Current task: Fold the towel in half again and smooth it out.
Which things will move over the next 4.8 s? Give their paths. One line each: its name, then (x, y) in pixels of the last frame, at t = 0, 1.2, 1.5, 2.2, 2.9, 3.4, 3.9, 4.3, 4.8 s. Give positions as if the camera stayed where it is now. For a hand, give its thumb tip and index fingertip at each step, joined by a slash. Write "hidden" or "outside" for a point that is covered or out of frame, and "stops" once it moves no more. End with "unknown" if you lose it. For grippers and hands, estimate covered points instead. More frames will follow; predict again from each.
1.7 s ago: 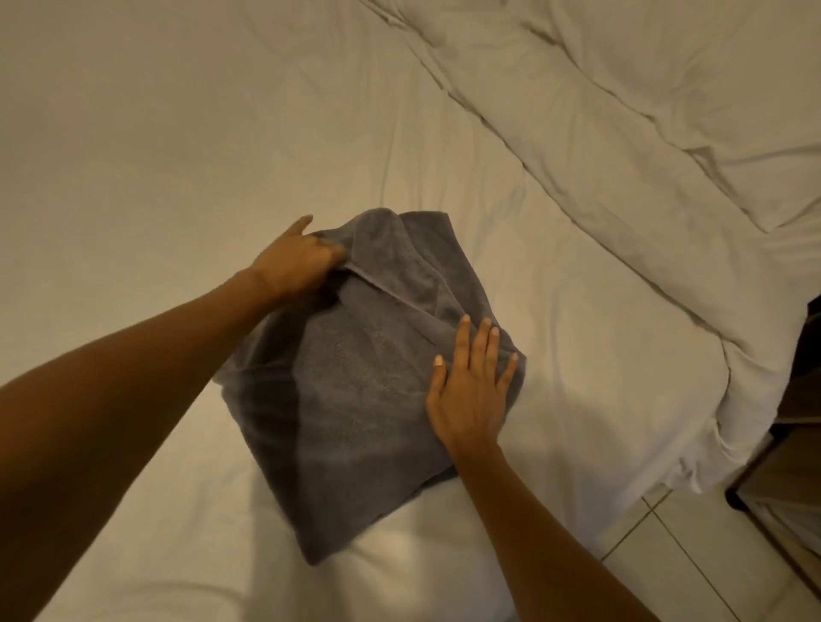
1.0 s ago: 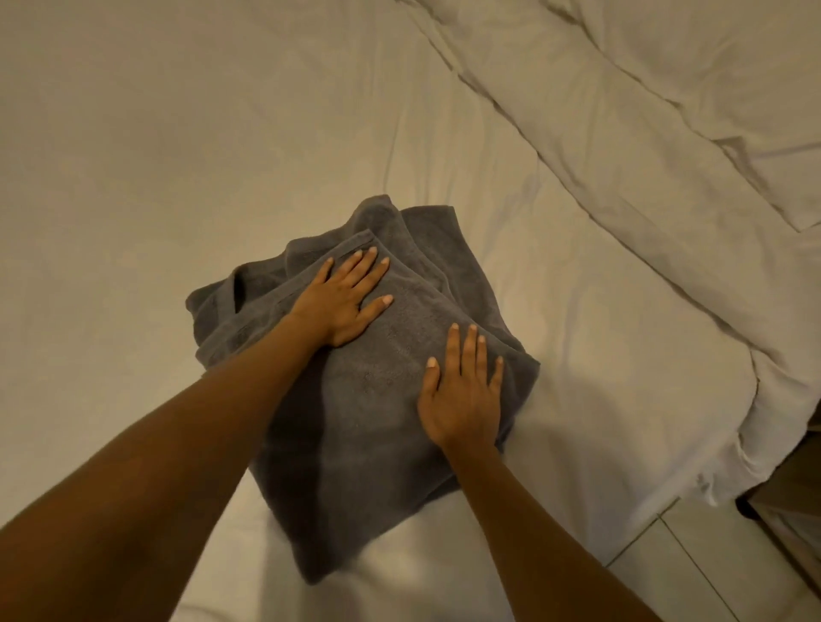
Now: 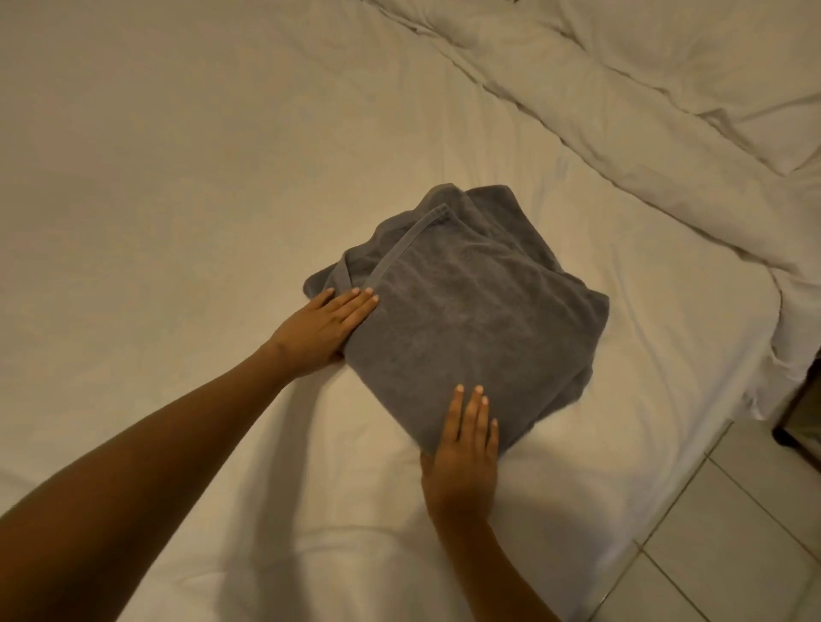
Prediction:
gray towel: (458, 321) (400, 384) (432, 351) (464, 321) (454, 325) stops
left hand: (356, 358)/(377, 294) (274, 418)/(305, 369) (340, 328)/(348, 299) (450, 268)/(446, 241) (436, 274)/(434, 247) (375, 368)/(374, 320) (402, 350)/(393, 335) (402, 346)/(395, 340) (357, 362)/(344, 361)
right hand: (420, 468)/(461, 401) (395, 607)/(409, 488) (465, 444)/(505, 366) (527, 332)/(552, 296) (502, 341)/(528, 317) (448, 426)/(491, 361) (462, 428)/(505, 343) (460, 426)/(507, 340) (482, 407)/(514, 335)

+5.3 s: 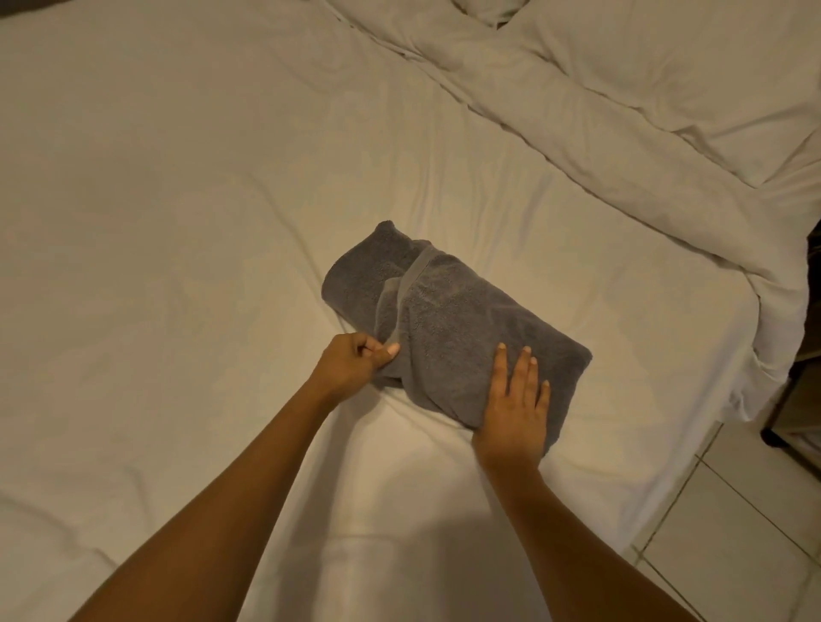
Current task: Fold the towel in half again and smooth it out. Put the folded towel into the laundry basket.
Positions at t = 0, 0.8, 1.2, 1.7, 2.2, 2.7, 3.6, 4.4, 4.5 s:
gray towel: (457, 333) (453, 326) (456, 322) (450, 332) (229, 354) outside hidden outside outside
left hand: (397, 341)/(383, 358) (404, 347)/(424, 288) (397, 329)/(425, 284) (371, 365)/(395, 303) (156, 495)/(115, 376) outside unknown
right hand: (476, 417)/(511, 346) (486, 409)/(506, 351) (486, 387)/(505, 332) (523, 423)/(519, 337) (389, 415)/(332, 304) outside unknown

